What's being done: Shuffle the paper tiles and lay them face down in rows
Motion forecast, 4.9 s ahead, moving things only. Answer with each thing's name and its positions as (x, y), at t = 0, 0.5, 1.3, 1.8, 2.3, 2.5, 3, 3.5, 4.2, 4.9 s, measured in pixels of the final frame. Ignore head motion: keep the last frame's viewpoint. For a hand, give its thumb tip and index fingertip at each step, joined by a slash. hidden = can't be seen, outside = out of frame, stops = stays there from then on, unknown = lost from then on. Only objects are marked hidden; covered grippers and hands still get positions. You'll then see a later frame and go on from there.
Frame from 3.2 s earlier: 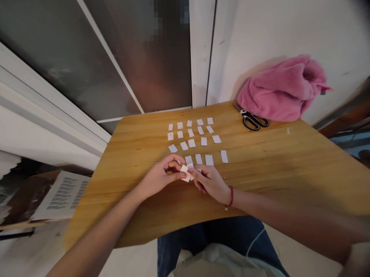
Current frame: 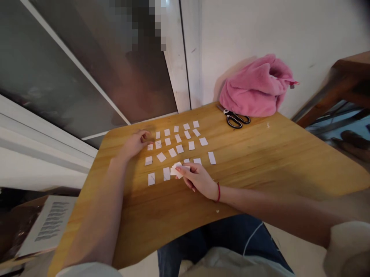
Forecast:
stack of white paper tiles: (177, 170) (184, 170) (180, 168) (180, 168) (180, 168) (181, 166) (188, 160) (186, 166) (191, 165) (193, 167)
white paper tile: hidden hidden hidden hidden hidden hidden hidden (191, 162) (206, 122) (205, 123)
left hand: (153, 141)/(152, 137) (182, 165)/(181, 166) (142, 133)/(146, 134) (143, 139)/(150, 134) (148, 142)/(151, 132) (145, 134)/(146, 124) (190, 159)/(196, 160) (192, 164)/(198, 163) (194, 163)/(192, 167) (197, 164)/(194, 168)
right hand: (178, 166)/(179, 178) (177, 167)/(184, 172) (181, 164)/(184, 174) (181, 164)/(185, 175) (184, 162)/(183, 176) (186, 159)/(180, 174) (193, 153)/(191, 174) (194, 163)/(194, 163) (205, 121)/(207, 118) (195, 147)/(197, 147)

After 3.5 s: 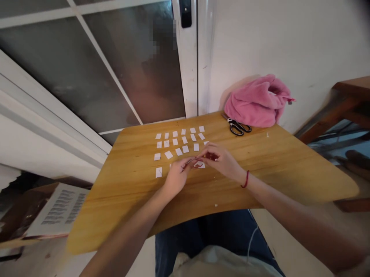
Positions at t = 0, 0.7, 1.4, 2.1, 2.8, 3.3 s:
stack of white paper tiles: (191, 162) (195, 163) (196, 164) (201, 169) (205, 175) (206, 178)
white paper tile: (195, 159) (210, 129) stops
white paper tile: hidden hidden (202, 153) (213, 135) stops
left hand: (196, 161)/(202, 162) (198, 161)/(195, 164) (201, 162)/(197, 165) (208, 169)/(207, 171) (208, 172)/(209, 174) (209, 174)/(210, 176)
right hand: (198, 159)/(198, 160) (210, 128)/(211, 125) (199, 147)/(201, 149) (212, 134)/(213, 129) (213, 137)/(212, 135) (215, 135)/(210, 130)

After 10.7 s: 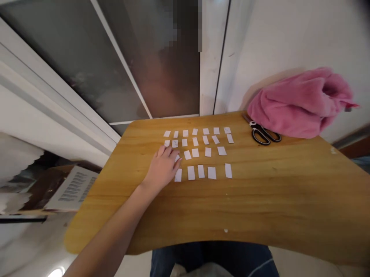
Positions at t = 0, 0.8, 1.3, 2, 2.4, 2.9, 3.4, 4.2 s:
left hand: (180, 159)/(180, 155) (171, 154)/(175, 152) (179, 157)/(183, 148) (176, 155)/(179, 146) (178, 156)/(183, 148) (181, 159)/(187, 150) stops

